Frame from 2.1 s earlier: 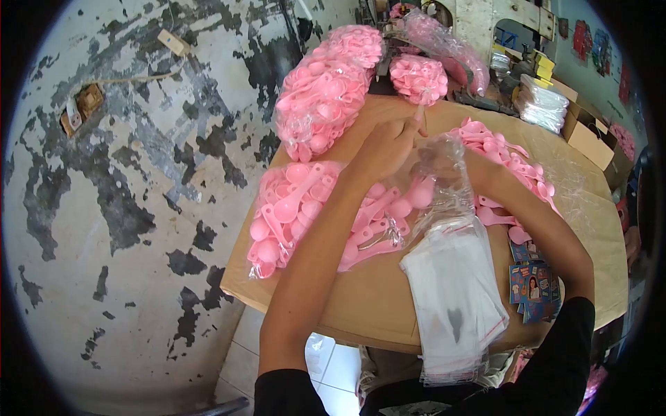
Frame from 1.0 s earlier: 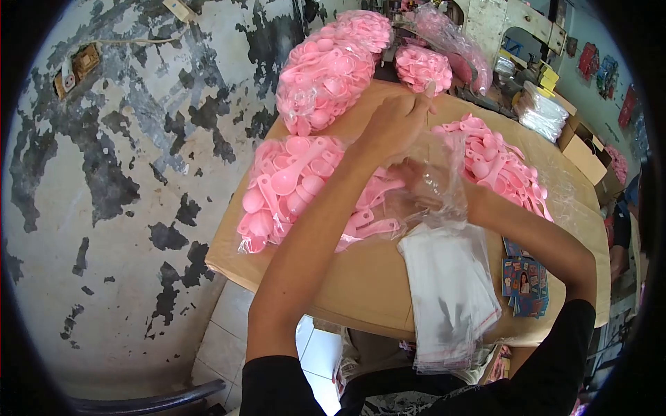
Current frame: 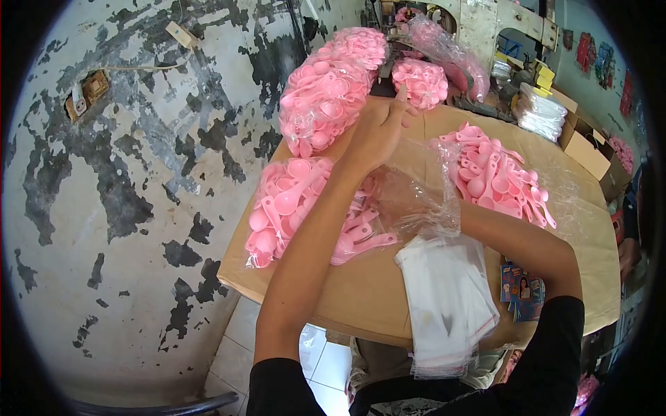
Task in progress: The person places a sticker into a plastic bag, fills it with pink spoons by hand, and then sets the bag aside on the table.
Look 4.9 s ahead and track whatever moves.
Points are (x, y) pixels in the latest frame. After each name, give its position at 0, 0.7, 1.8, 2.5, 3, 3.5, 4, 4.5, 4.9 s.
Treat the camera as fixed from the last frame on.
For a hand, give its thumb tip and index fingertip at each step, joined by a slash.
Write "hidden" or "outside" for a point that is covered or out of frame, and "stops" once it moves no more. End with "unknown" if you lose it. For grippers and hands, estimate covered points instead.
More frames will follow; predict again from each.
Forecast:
large clear plastic bag of pink spoons: (349, 206) (348, 209) (366, 196) (360, 193) stops
handful of pink spoons: hidden hidden hidden hidden hidden (400, 188) (506, 161) hidden hidden
handful of pink spoons: hidden hidden hidden hidden hidden hidden hidden (396, 198) (507, 159)
left hand: (401, 94)/(409, 116) (352, 54)/(369, 69) (317, 162)/(316, 167) (314, 161)/(322, 160) (318, 159)/(324, 158) (318, 159)/(324, 155) (316, 158)/(317, 146) (316, 155)/(321, 154) (313, 156)/(323, 158)
right hand: (370, 203)/(362, 187) (445, 193)/(425, 168) (520, 164)/(511, 147) (435, 202)/(423, 177) (473, 184)/(464, 171) (415, 185)/(397, 162) (506, 165)/(494, 146) (400, 208)/(395, 191) (516, 170)/(506, 145)

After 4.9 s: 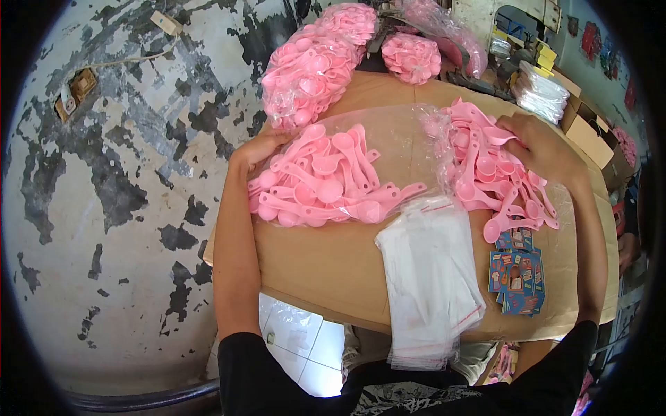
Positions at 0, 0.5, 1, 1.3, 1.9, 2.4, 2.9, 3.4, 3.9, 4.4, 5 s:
handful of pink spoons: hidden (362, 158) (453, 124) hidden hidden hidden hidden hidden hidden hidden hidden
handful of pink spoons: hidden hidden hidden hidden (390, 150) (441, 127) hidden hidden hidden hidden hidden
handful of pink spoons: hidden hidden hidden hidden hidden hidden (372, 157) (370, 158) (509, 159) hidden hidden
handful of pink spoons: hidden hidden hidden hidden hidden hidden hidden hidden hidden (396, 183) (437, 139)
left hand: (295, 134)/(305, 136) (297, 135)/(291, 116) (293, 133)/(289, 119) (297, 130)/(301, 133) (301, 134)/(299, 132) (299, 131)/(303, 139) (301, 136)/(307, 141) (304, 137)/(307, 140) (303, 135)/(304, 133) (305, 137)/(307, 139) (298, 139)/(303, 134)
right hand: (510, 149)/(499, 122) (361, 168)/(359, 142) (487, 155)/(480, 143) (471, 170)/(461, 153) (412, 167)/(407, 145) (458, 172)/(446, 150) (393, 182)/(368, 159) (389, 184)/(371, 175) (535, 160)/(527, 140) (411, 195)/(397, 167) (456, 168)/(444, 128)

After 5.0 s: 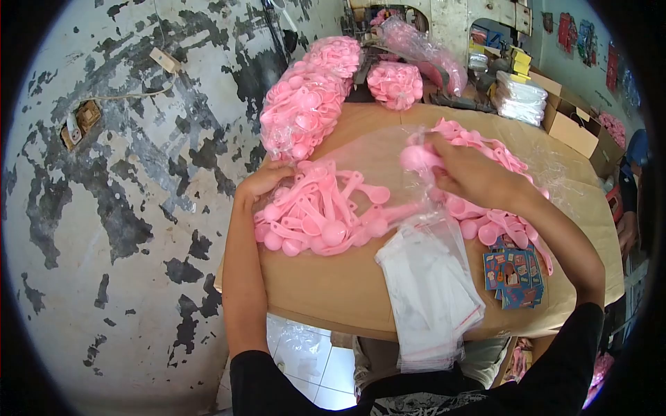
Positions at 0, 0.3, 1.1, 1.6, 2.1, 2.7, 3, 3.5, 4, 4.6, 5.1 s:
handful of pink spoons: (420, 159) (492, 148) hidden hidden hidden hidden hidden hidden hidden hidden hidden
handful of pink spoons: hidden hidden (387, 194) (407, 195) (449, 154) hidden hidden hidden hidden hidden hidden
handful of pink spoons: hidden hidden hidden hidden hidden (362, 195) (384, 197) (429, 177) hidden hidden hidden
handful of pink spoons: hidden hidden hidden hidden hidden hidden hidden hidden (353, 183) (502, 143) hidden
right hand: (440, 183)/(426, 148) (499, 159)/(487, 133) (410, 200)/(397, 184) (431, 193)/(422, 182) (472, 163)/(455, 143) (391, 218)/(382, 207) (427, 196)/(413, 186) (454, 184)/(437, 167) (371, 197)/(361, 183) (507, 150)/(497, 136) (386, 189)/(368, 171)

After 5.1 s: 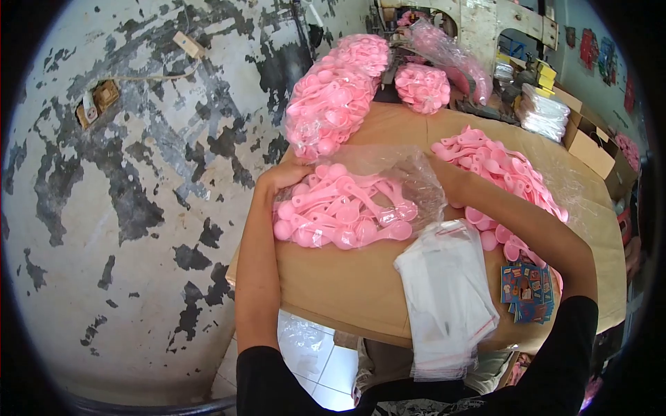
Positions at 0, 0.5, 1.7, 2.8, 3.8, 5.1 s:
handful of pink spoons: (391, 187) (504, 162) hidden hidden hidden hidden
handful of pink spoons: hidden hidden hidden hidden (366, 219) (497, 160)
left hand: (320, 170)/(326, 162) (318, 167)/(314, 142) (321, 168)/(327, 159) (318, 166)/(321, 154) (321, 166)/(327, 170) (318, 166)/(324, 160)
right hand: (411, 193)/(395, 173) (516, 175)/(504, 148) (514, 178)/(506, 156) (518, 179)/(511, 160) (384, 247)/(357, 215) (496, 164)/(496, 158)

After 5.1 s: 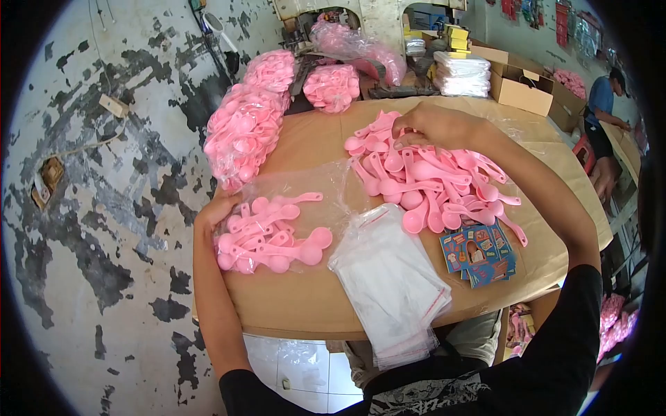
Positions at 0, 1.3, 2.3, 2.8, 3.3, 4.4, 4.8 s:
handful of pink spoons: hidden hidden (314, 223) (379, 189) hidden hidden hidden
handful of pink spoons: hidden hidden hidden hidden (303, 212) (416, 162) hidden
left hand: (244, 194)/(249, 185) (245, 193)/(250, 184) (246, 195)/(242, 179) (247, 194)/(239, 175) (246, 194)/(252, 191) (245, 195)/(241, 182) (247, 192)/(250, 186)
right hand: (403, 141)/(403, 135) (377, 206)/(366, 192) (350, 215)/(347, 205) (404, 188)/(385, 183) (323, 218)/(314, 208) (421, 173)/(403, 150) (299, 222)/(292, 206)

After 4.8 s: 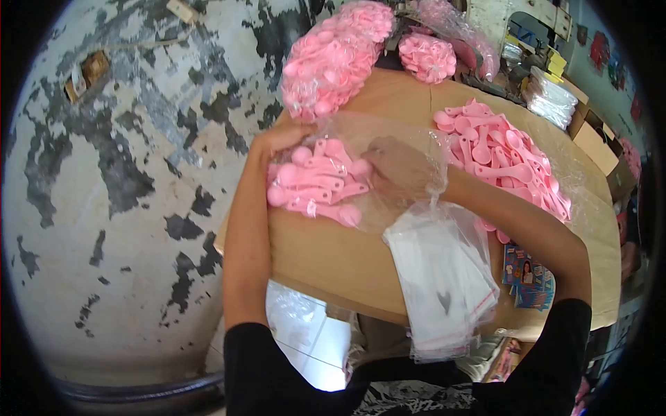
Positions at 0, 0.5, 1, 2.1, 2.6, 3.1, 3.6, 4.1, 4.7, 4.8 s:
large clear plastic bag of pink spoons: (354, 174) (358, 178) (359, 169) (360, 169) (363, 168) (360, 168) (366, 165) (360, 175) (366, 164) (366, 163)
handful of pink spoons: (361, 167) (362, 167) (355, 152) hidden hidden hidden hidden hidden hidden hidden
handful of pink spoons: hidden hidden hidden (372, 173) (535, 166) hidden hidden hidden hidden hidden
handful of pink spoons: hidden hidden hidden hidden hidden (345, 186) (530, 158) hidden hidden hidden
handful of pink spoons: hidden hidden hidden (342, 210) (342, 210) (342, 210) (342, 210) (332, 202) (524, 165) (521, 171)
left hand: (321, 127)/(323, 123) (326, 128)/(334, 130) (327, 122)/(335, 121) (323, 120)/(331, 124) (324, 121)/(325, 120) (329, 122)/(332, 121) (329, 121)/(333, 118) (328, 117)/(336, 113) stops
right hand: (372, 178)/(368, 158) (371, 174)/(369, 160) (366, 165)/(365, 154) (409, 175)/(390, 162) (544, 172)/(531, 150) (364, 205)/(351, 186) (533, 160)/(523, 138) (358, 219)/(359, 198) (534, 178)/(530, 144) (522, 183)/(512, 149)

